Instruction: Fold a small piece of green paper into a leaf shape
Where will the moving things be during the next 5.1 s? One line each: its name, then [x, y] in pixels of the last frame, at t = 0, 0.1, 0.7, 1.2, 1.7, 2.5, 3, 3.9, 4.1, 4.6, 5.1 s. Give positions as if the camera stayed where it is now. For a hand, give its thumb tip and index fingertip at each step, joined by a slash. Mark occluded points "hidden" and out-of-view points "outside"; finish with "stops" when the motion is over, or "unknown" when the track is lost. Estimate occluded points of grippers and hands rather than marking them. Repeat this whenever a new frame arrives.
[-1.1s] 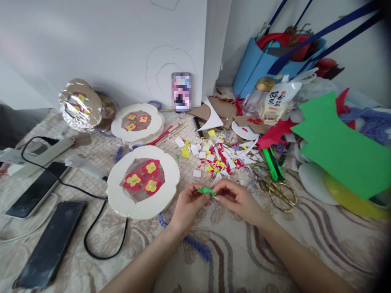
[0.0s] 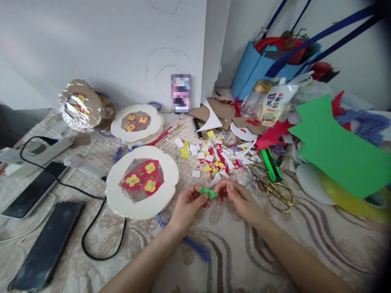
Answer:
small green paper piece: [208, 192] [210, 194] [214, 196] [214, 196] [215, 202] [217, 198] [216, 197] [214, 198] [213, 198] [216, 202] [216, 202]
left hand: [211, 194]/[206, 194] [211, 195]/[207, 195] [210, 193]/[210, 197] [210, 192]/[208, 198] [214, 196]/[210, 202] [216, 200]/[213, 200] [215, 198]/[214, 201] [211, 194]/[209, 199] stops
right hand: [226, 186]/[216, 195] [229, 186]/[215, 196] [229, 185]/[219, 198] [222, 188]/[217, 193] [215, 197]/[216, 195] [216, 193]/[216, 190] [216, 193]/[217, 190] [216, 196]/[214, 192] stops

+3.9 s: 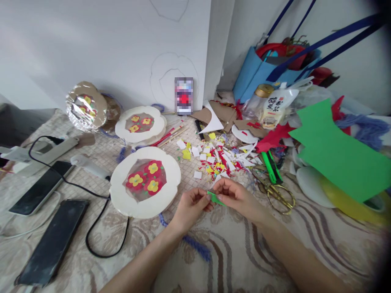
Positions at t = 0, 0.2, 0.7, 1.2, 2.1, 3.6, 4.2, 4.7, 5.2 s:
small green paper piece: [215, 199] [215, 198] [217, 202] [217, 203] [218, 202] [216, 199] [212, 194] stops

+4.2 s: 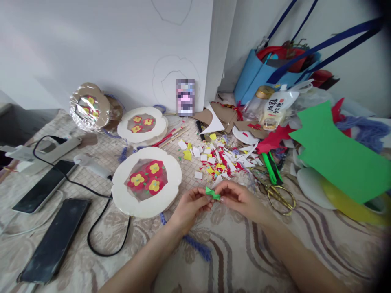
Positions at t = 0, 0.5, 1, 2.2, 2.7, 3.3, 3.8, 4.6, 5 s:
left hand: [214, 197]/[208, 196] [214, 197]/[210, 196] [215, 198]/[209, 197] [213, 195]/[209, 197] [210, 192]/[205, 194] [206, 188]/[207, 194] [212, 192]/[208, 197] stops

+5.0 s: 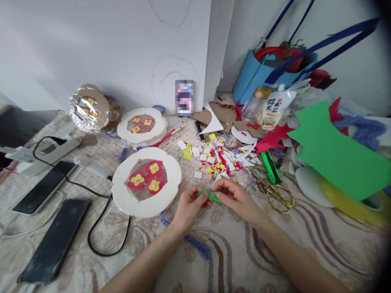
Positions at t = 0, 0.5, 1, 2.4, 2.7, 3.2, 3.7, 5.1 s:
left hand: [210, 192]/[207, 197] [203, 185]/[209, 195] [211, 192]/[209, 194] [214, 196]/[211, 199] [215, 196]/[213, 199] [212, 194]/[212, 196] [211, 194]/[211, 196] [210, 191]/[211, 195]

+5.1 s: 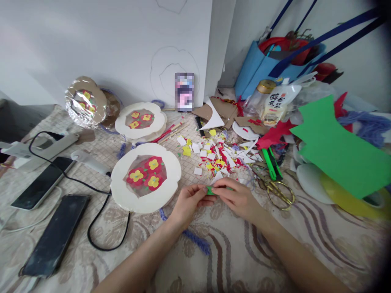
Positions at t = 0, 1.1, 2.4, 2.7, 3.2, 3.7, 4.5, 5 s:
right hand: [219, 193]/[210, 194] [215, 190]/[215, 190] [213, 191]/[216, 194] stops

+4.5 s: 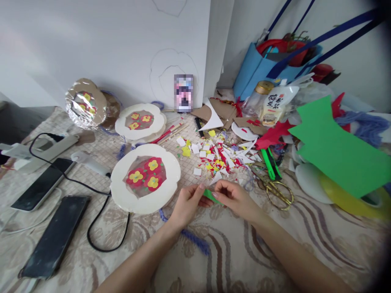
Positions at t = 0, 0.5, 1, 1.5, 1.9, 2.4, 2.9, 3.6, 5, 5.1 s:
left hand: [208, 186]/[210, 196] [204, 183]/[210, 195] [211, 188]/[213, 195] [213, 190]/[212, 197] stops

